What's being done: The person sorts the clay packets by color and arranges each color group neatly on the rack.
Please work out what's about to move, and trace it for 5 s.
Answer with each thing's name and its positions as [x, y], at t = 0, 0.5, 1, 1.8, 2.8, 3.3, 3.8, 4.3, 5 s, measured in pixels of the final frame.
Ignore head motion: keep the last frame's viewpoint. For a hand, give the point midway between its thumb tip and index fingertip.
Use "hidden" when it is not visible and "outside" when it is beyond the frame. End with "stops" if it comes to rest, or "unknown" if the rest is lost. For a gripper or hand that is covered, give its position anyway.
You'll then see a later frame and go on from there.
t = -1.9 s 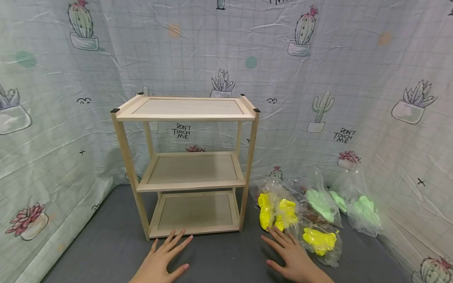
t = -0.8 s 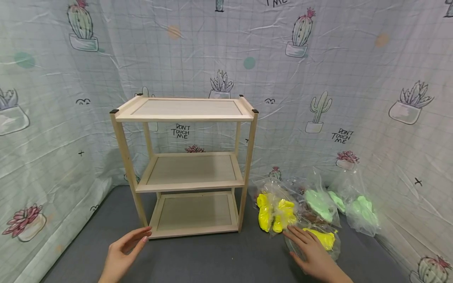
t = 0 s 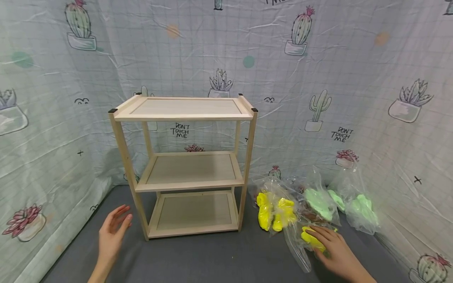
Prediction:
yellow clay in clear bag: [316, 238] [316, 239] [316, 239] [316, 240] [315, 243] [315, 244] [317, 249] stops
left hand: [126, 211] [133, 210] [138, 208] stops
right hand: [308, 241] [318, 240] [317, 244] [314, 249] [310, 251] [312, 252] [312, 256] [318, 257] [319, 254]

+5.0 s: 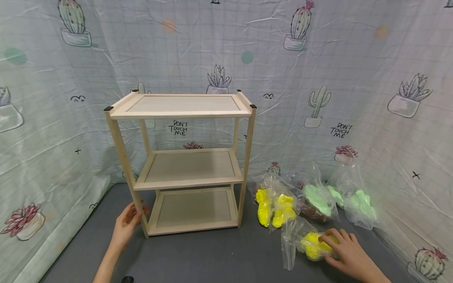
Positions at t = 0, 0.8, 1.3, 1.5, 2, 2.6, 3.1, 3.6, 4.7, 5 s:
yellow clay in clear bag: [316, 245] [322, 231] [324, 216] [326, 206] [329, 176] [333, 134] [304, 106] [256, 102] [217, 109] [217, 109]
right hand: [318, 250] [325, 233] [331, 217] [334, 206] [343, 176] [356, 131] [323, 98] [268, 90] [222, 108] [224, 118]

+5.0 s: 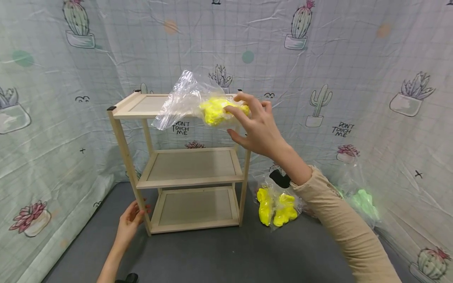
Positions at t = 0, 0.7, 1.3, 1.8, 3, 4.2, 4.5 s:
yellow clay in clear bag: [218, 109] [209, 104] [185, 103] [163, 102] [153, 101] stops
right hand: [225, 118] [217, 107] [196, 116] [177, 118] [174, 122] [246, 177] [261, 186]

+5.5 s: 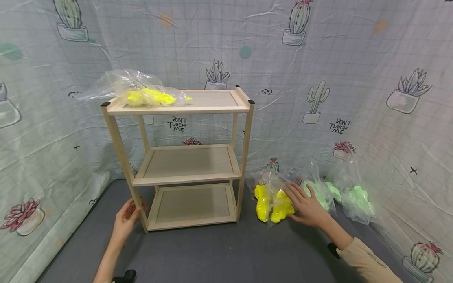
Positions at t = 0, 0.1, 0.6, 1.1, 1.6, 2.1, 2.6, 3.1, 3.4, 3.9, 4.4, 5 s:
yellow clay in clear bag: [282, 206] [282, 206] [282, 206] [282, 207] [281, 211] [280, 213] [282, 217] [283, 220] [285, 221] [288, 217] [293, 209] [294, 195]
right hand: [283, 205] [286, 206] [286, 209] [285, 208] [283, 211] [279, 213] [281, 215] [282, 219] [283, 221] [286, 218] [292, 209] [298, 196]

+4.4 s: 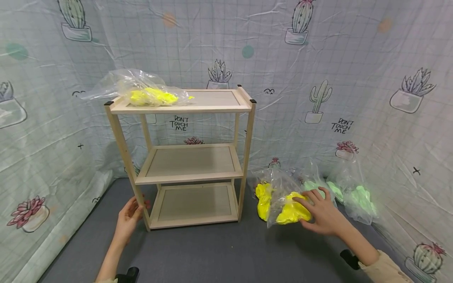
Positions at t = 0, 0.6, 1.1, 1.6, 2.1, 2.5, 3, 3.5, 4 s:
yellow clay in clear bag: [294, 209] [298, 196] [301, 172] [300, 139] [290, 112] [267, 95] [236, 88] [216, 89] [208, 93]
right hand: [294, 209] [299, 195] [304, 173] [304, 139] [296, 112] [273, 95] [241, 86] [220, 84] [213, 90]

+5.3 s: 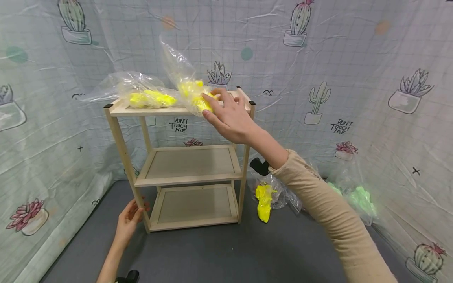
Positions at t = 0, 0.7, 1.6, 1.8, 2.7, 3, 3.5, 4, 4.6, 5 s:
right hand: [200, 103] [195, 99] [197, 108] [196, 110] [203, 121] [217, 135] [248, 164] [261, 185] [270, 193] [269, 189]

